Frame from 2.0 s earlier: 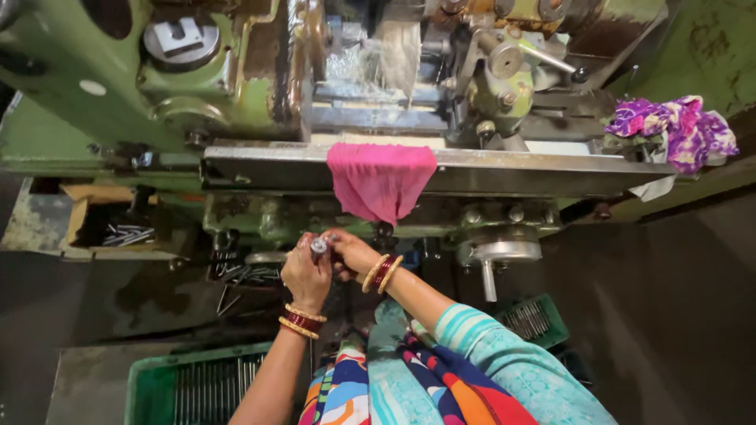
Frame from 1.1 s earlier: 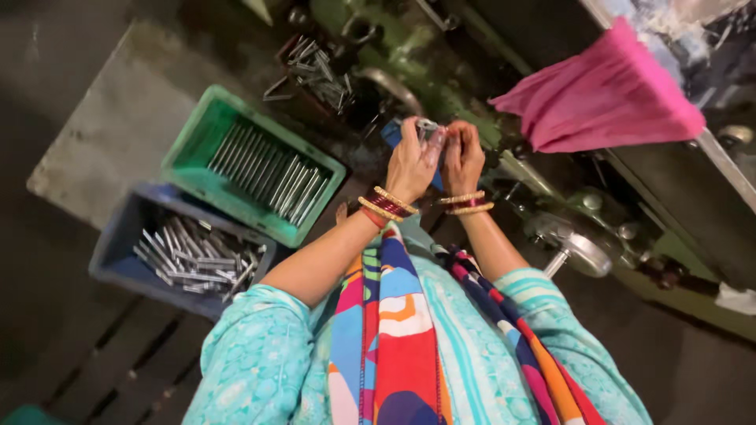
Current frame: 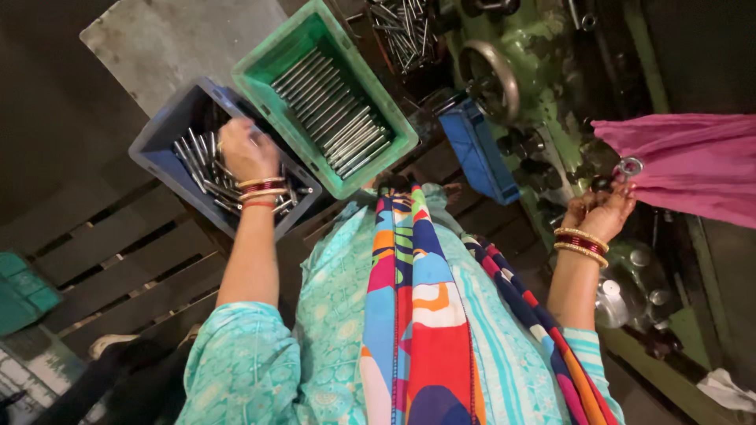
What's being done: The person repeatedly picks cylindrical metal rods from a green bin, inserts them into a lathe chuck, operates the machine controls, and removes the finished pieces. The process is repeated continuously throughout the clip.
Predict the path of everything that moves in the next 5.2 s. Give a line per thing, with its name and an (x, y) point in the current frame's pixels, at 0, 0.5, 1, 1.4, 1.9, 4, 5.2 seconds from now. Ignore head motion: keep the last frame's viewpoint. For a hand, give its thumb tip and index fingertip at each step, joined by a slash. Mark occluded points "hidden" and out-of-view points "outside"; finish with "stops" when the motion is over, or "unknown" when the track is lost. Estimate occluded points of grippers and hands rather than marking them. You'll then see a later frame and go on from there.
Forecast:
steel rod: hidden hidden hidden (206, 134) (178, 105) (450, 143) (325, 79)
metal ring clamp (driving dog): (630, 168) (624, 159) (623, 168) (612, 168) (571, 156) (456, 142) (327, 79)
left hand: (264, 137)/(256, 129) (259, 163)/(258, 149) (238, 154)/(236, 142) (211, 131)/(208, 125) (144, 87)/(148, 85) (476, 147)/(458, 139) (371, 65)/(348, 83)
right hand: (627, 190)/(620, 189) (623, 179)/(613, 180) (619, 187)/(614, 188) (612, 187)/(605, 190) (567, 172)/(567, 179) (536, 219)/(539, 211) (518, 286)/(512, 284)

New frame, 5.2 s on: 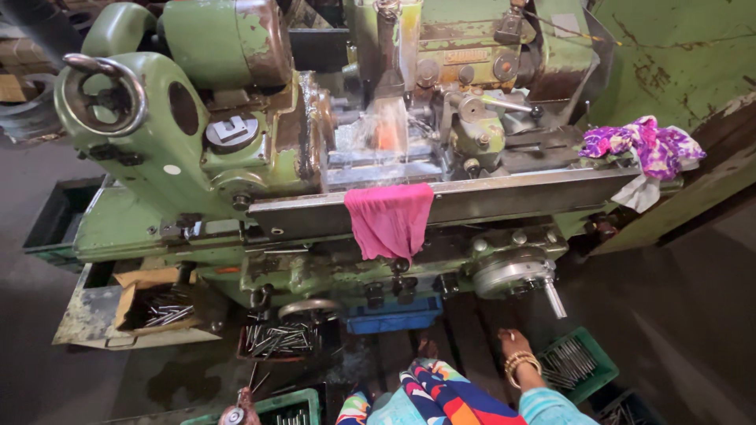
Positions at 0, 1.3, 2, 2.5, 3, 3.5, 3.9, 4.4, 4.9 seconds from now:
steel rod: (234, 417) (274, 374) (384, 116) (404, 160) (399, 150) stops
metal ring clamp (driving dog): (235, 414) (275, 373) (378, 103) (382, 145) (379, 136) stops
tailstock lever with black knob: (508, 105) (508, 105) (508, 105) (505, 119) (504, 119) (503, 121) (502, 122) (502, 123) (502, 133)
left hand: (249, 373)/(250, 397) (287, 351)/(282, 373) (384, 113)/(391, 118) (389, 141)/(389, 143) (387, 134)/(386, 135) stops
right hand: (497, 322)/(498, 325) (451, 313)/(450, 317) (547, 117)/(551, 113) (533, 134)/(528, 124) (532, 139)/(527, 125) (531, 134)/(526, 125) (529, 134)/(525, 125) (529, 131)/(525, 124) (531, 139)/(525, 136)

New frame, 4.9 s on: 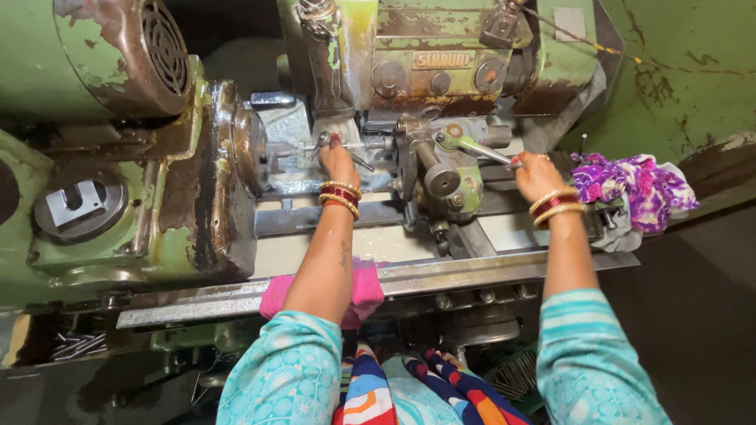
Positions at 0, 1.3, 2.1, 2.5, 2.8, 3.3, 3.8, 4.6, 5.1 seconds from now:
steel rod: (351, 155) (332, 149) (330, 149) (335, 150) (334, 143) (334, 141) (328, 144) (328, 144) hidden
steel rod: (345, 146) (341, 166) (342, 164) (341, 164) (341, 156) (339, 156) (297, 212) (157, 396) outside
metal ring clamp (driving dog): (324, 139) (302, 150) (303, 146) (305, 151) (303, 144) (303, 142) (300, 147) (300, 147) hidden
metal ring clamp (driving dog): (307, 150) hidden hidden hidden hidden hidden hidden (169, 379) (243, 421)
left hand: (333, 135)/(337, 137) (313, 145)/(318, 143) (312, 140)/(322, 139) (307, 142)/(315, 139) (309, 143)/(312, 141) (303, 139)/(310, 137) (350, 166)/(346, 169) (176, 357)/(159, 357) (266, 388)/(251, 378)
right hand: (522, 169)/(515, 162) (523, 160)/(524, 154) (524, 158)/(526, 152) (510, 171)/(514, 167) (510, 181)/(514, 171) (522, 161)/(515, 152) (659, 261)/(653, 255) (398, 332)/(391, 328) (281, 369)/(280, 378)

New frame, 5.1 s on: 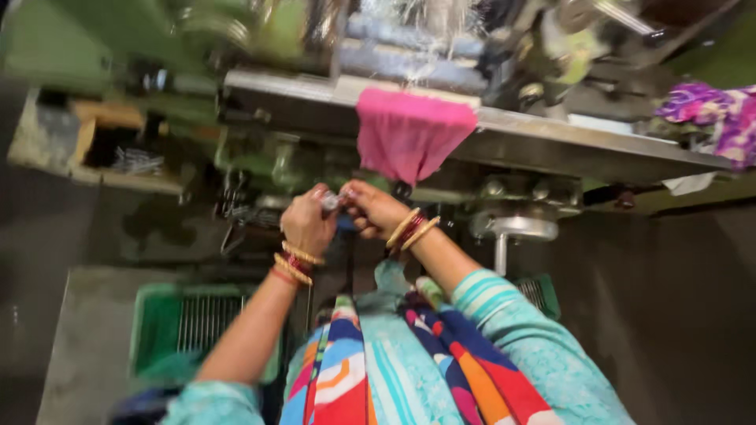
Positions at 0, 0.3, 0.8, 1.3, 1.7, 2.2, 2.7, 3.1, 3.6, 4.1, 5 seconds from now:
steel rod: (330, 204) (315, 214) (321, 202) (237, 287) hidden hidden hidden hidden hidden hidden hidden
metal ring clamp (driving dog): (332, 202) (319, 211) (324, 184) (450, 148) (450, 155) (445, 164) (438, 169) (434, 170) (429, 174) (433, 171) (436, 152)
bunch of steel rods: hidden hidden (259, 292) (259, 292) (259, 292) (256, 292) (262, 296) (257, 300) (229, 307) (218, 322) (218, 322)
left hand: (336, 204)/(327, 189) (315, 217)/(312, 206) (324, 202)/(310, 201) (237, 290)/(241, 283) (248, 285)/(248, 283) (286, 287)/(267, 272) (291, 295)/(280, 276) (292, 290)/(283, 284) (250, 280)/(246, 277) (226, 279)/(201, 281) (196, 313)/(186, 307)
right hand: (349, 195)/(346, 202) (335, 204)/(336, 216) (345, 176)/(347, 179) (464, 156)/(463, 159) (464, 165)/(461, 169) (455, 172)/(457, 173) (455, 175)/(455, 177) (448, 174)/(448, 180) (442, 174)/(442, 180) (448, 175)/(449, 177) (448, 159)/(450, 163)

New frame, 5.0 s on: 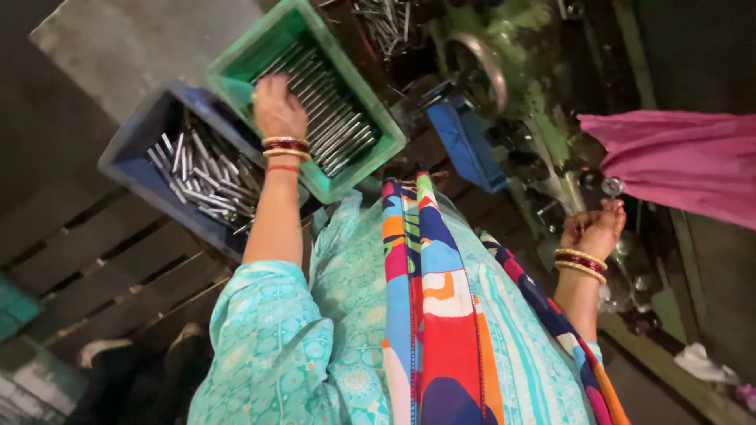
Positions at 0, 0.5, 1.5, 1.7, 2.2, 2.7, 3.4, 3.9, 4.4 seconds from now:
steel rod: hidden (209, 138) (422, 90) (568, 160) (546, 191) (591, 197) (705, 251) outside outside
metal ring clamp (driving dog): (612, 187) (596, 172) (591, 157) (593, 158) (586, 160) (563, 216) (700, 286) outside outside
left hand: (284, 98)/(283, 83) (229, 148)/(224, 146) (417, 100)/(434, 83) (565, 170)/(582, 138) (591, 172)/(595, 158) (609, 240)/(607, 222) (721, 292)/(708, 279) outside outside
right hand: (616, 202)/(609, 204) (607, 190)/(594, 190) (595, 177)/(581, 179) (599, 179)/(583, 184) (600, 176)/(588, 180) (557, 211)/(525, 219) (637, 261)/(628, 259) outside outside

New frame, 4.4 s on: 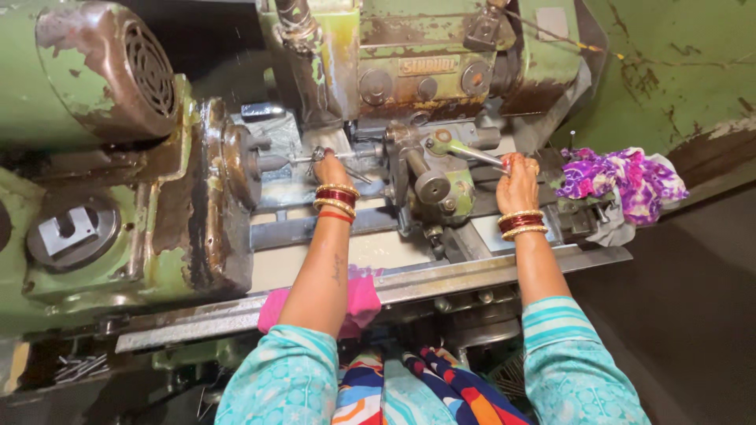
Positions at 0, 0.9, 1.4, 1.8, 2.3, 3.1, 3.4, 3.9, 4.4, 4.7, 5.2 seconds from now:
steel rod: (337, 157) (337, 157) (325, 155) (327, 155) (331, 159) (330, 162) (329, 160) (328, 172) (327, 183) (328, 175) (327, 167)
steel rod: (348, 170) (340, 171) (335, 174) (338, 174) (341, 175) (339, 172) (338, 171) (328, 162) (323, 165) (323, 157) (322, 148)
metal ring clamp (driving dog): (319, 155) (311, 157) (306, 161) (309, 158) (311, 158) (310, 156) (309, 154) (296, 158) (295, 165) (292, 160) (290, 152)
left hand: (329, 147)/(334, 152) (321, 151)/(326, 157) (318, 155)/(320, 156) (320, 154)/(322, 157) (322, 152)/(326, 152) (319, 153)/(322, 156) (319, 152)/(326, 159) (303, 152)/(308, 156) (300, 159)/(306, 159) (295, 148)/(300, 149) (293, 146)/(299, 147)
right hand: (511, 175)/(506, 160) (505, 173)/(501, 161) (507, 186)/(497, 161) (505, 185)/(496, 162) (508, 186)/(500, 165) (505, 186)/(497, 164) (508, 184)/(501, 166) (499, 179)/(498, 175) (512, 165)/(512, 158) (495, 172)/(500, 169) (506, 164)/(500, 157)

